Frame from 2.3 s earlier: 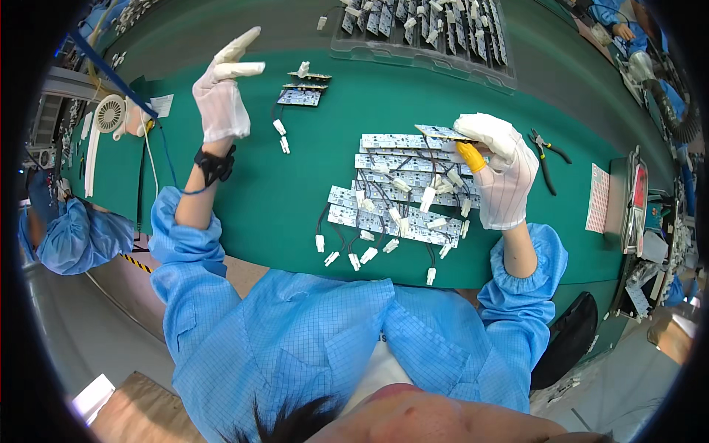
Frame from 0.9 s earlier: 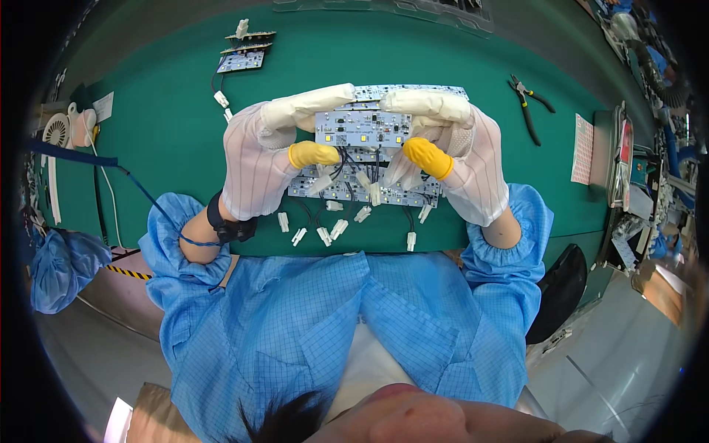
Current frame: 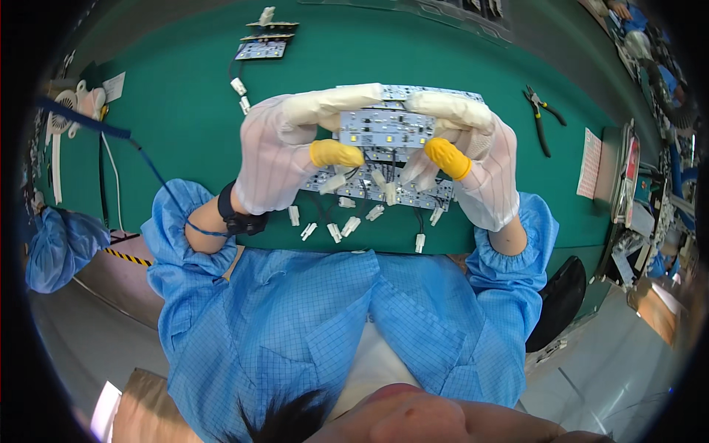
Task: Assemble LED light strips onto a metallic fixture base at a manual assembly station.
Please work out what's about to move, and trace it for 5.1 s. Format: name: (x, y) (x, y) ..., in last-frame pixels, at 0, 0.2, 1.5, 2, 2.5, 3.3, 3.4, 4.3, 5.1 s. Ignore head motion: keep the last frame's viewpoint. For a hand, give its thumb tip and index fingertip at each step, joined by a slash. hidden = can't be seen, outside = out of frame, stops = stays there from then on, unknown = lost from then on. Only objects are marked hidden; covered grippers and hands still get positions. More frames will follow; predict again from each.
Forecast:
short LED board with wires: (387, 128) (390, 126) (394, 130) (275, 17) hidden hidden hidden hidden hidden
bunch of short LED boards: (265, 40) (265, 40) (265, 40) (265, 40) (223, 21) hidden hidden outside outside
left hand: (362, 163)/(361, 103) (362, 150)/(362, 106) (351, 135)/(353, 134) (251, 19)/outside (225, 11)/outside (295, 355)/(434, 242) (329, 344)/(431, 260) outside outside
right hand: (428, 149)/(416, 104) (425, 151)/(421, 103) (429, 122)/(410, 105) (451, 115)/(431, 82) (466, 113)/(443, 88) unknown

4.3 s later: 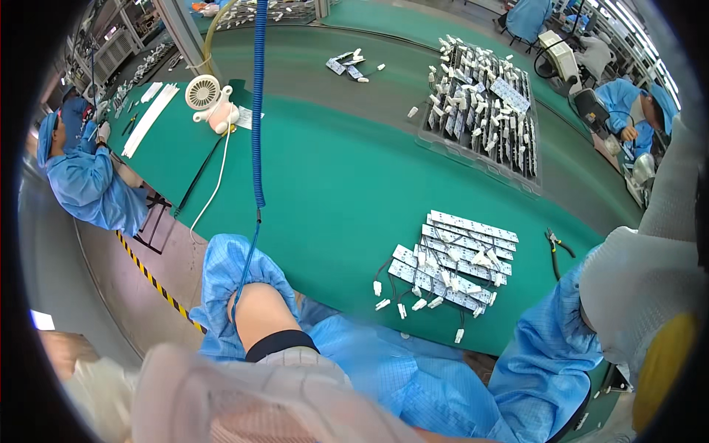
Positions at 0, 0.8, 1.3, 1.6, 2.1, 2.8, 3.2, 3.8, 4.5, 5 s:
right hand: (543, 235)/(641, 165) (556, 228)/(633, 173) (570, 223)/(631, 173) (576, 225)/(628, 179) (600, 216)/(639, 171) (504, 228)/(498, 215) (491, 236)/(529, 193) (529, 228)/(516, 218) (537, 229)/(524, 221) (540, 227)/(522, 216)

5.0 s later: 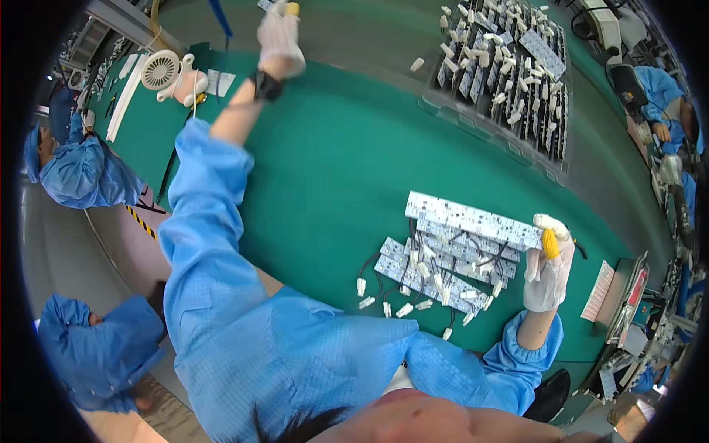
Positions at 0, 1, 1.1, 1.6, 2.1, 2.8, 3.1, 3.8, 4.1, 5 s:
long LED strip with wires: (474, 220) (469, 221) (465, 211) (468, 194) (468, 194) (468, 194) (468, 194) (468, 194) (468, 194) (462, 219)
short LED board with wires: hidden hidden outside (505, 277) (498, 267) (497, 265) (498, 264) (472, 229) (282, 11) hidden
left hand: (307, 14)/outside outside outside (474, 269)/(510, 246) (458, 266)/(474, 225) (453, 262)/(481, 226) (457, 266)/(483, 225) (438, 210)/(448, 197) (287, 45)/(286, 27) (431, 183)/(458, 181)
right hand: (557, 246)/(540, 218) (537, 230)/(528, 218) (526, 216)/(530, 203) (488, 281)/(483, 244) (498, 291)/(515, 231) (488, 290)/(508, 237) (493, 284)/(507, 235) (496, 268)/(497, 227) (528, 265)/(522, 226) (531, 228)/(535, 221)

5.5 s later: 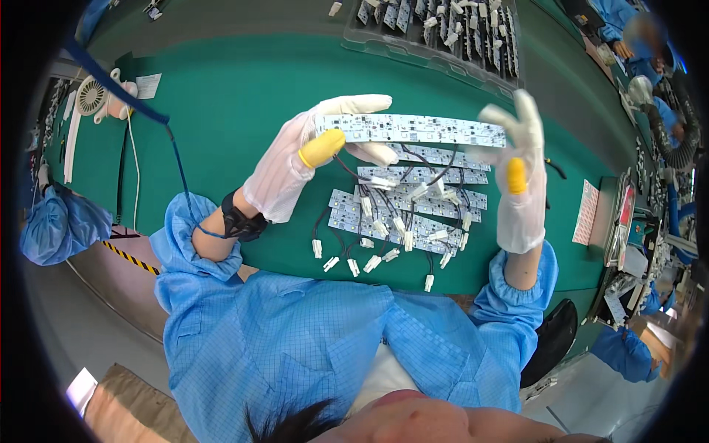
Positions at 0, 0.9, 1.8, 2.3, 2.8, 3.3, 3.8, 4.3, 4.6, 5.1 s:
long LED strip with wires: (412, 128) (433, 149) (409, 150) (406, 148) (408, 141) (409, 145) (407, 137) (413, 137) (405, 144) (408, 137)
left hand: (344, 147)/(380, 103) (341, 172)/(349, 111) (320, 142)/(324, 90) (321, 139)/(318, 82) (324, 117)/(325, 78) (325, 165)/(324, 94) (318, 128)/(323, 87) (329, 117)/(322, 76) (301, 164)/(321, 94) (320, 102)/(318, 66)
right hand: (526, 161)/(519, 97) (543, 185)/(515, 136) (523, 192)/(508, 158) (512, 189)/(500, 154) (522, 194)/(502, 149) (519, 174)/(503, 138) (525, 195)/(501, 149) (509, 192)/(501, 154) (516, 177)/(497, 142) (515, 190)/(495, 149)

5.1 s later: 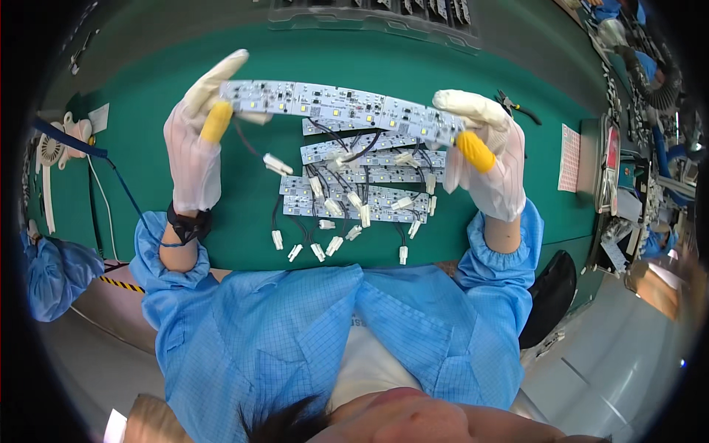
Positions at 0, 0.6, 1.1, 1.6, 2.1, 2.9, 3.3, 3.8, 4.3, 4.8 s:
long LED strip with wires: (343, 105) (357, 108) (343, 94) (208, 92) (195, 97) stops
long LED strip with wires: (354, 125) (354, 125) (354, 125) (367, 115) (345, 117) (353, 113) (357, 115) (353, 112) (346, 115) (348, 105)
left hand: (235, 93)/(238, 56) (252, 94)/(266, 75) (211, 88)/(284, 71) (155, 88)/(150, 69) (267, 122)/(302, 98) (249, 139)/(265, 84) (240, 130)/(242, 83) (232, 123)/(234, 80) (248, 169)/(251, 98) (251, 137)/(255, 75)
right hand: (471, 142)/(446, 100) (482, 152)/(442, 117) (470, 119)/(433, 90) (431, 112)/(424, 100) (435, 134)/(455, 59) (495, 144)/(462, 95) (480, 143)/(457, 102) (481, 140)/(453, 98) (471, 128)/(450, 85) (483, 132)/(454, 93)

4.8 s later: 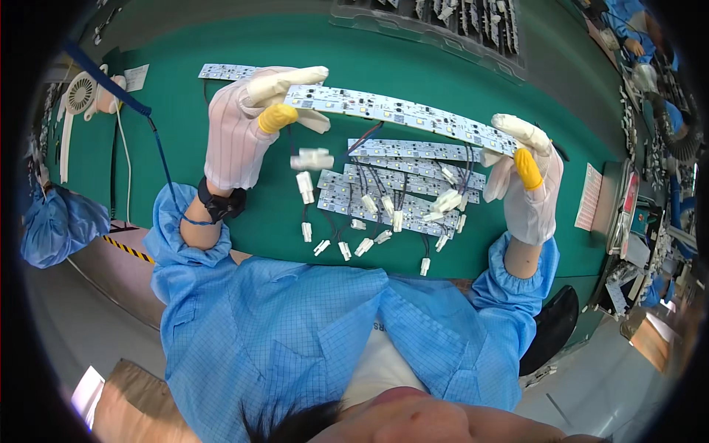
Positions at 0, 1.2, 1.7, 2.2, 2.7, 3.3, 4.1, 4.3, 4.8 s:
long LED strip with wires: (403, 113) (416, 117) (423, 120) (409, 126) stops
short LED board with wires: hidden hidden hidden hidden hidden outside outside outside (402, 187)
left hand: (313, 125)/(319, 65) (331, 145)/(336, 82) (341, 155)/(346, 92) unknown
right hand: (525, 162)/(503, 120) (517, 149)/(497, 116) (540, 156)/(503, 112) (504, 111)/(489, 102) (504, 112)/(483, 108) (499, 108)/(482, 110) (499, 109)/(481, 114) (518, 103)/(497, 92) (533, 200)/(521, 94)

